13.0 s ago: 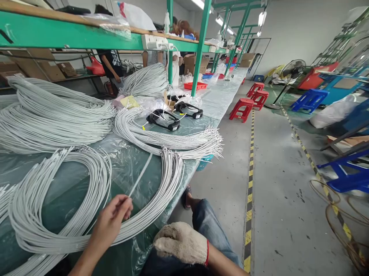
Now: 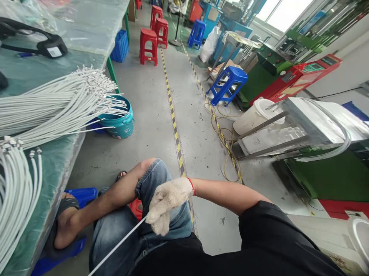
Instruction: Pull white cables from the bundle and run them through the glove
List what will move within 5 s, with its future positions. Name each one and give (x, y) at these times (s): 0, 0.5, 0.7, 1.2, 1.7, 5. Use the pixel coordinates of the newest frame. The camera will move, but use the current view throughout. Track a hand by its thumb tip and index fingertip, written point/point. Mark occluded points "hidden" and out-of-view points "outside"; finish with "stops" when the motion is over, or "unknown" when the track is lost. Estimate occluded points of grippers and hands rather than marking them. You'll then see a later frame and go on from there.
white cable with metal tip: (118, 245) (138, 219) (143, 224) (146, 228) outside hidden
right hand: (148, 227)/(155, 236) (137, 200)/(146, 219) (133, 218)/(148, 218) (129, 218)/(140, 233) (132, 219)/(139, 221) (173, 246)/(160, 252)

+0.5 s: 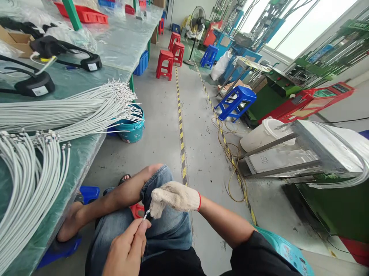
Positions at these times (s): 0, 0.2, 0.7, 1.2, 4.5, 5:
white cable with metal tip: (145, 216) (149, 222) (151, 226) outside hidden hidden
white cable with metal tip: hidden hidden hidden hidden (134, 253) (151, 219)
left hand: (147, 223)/(152, 228) (150, 222)/(153, 236) (149, 227)/(152, 246) (101, 268)/(106, 260) unknown
right hand: (148, 196)/(152, 217) (142, 213)/(152, 218) (139, 212)/(145, 230) (139, 215)/(143, 221) (175, 248)/(162, 253) (152, 189)/(159, 221)

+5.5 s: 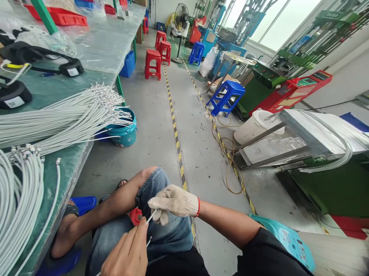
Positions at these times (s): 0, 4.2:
white cable with metal tip: (150, 219) (149, 245)
right hand: (146, 202)/(151, 218) (138, 207)/(145, 219)

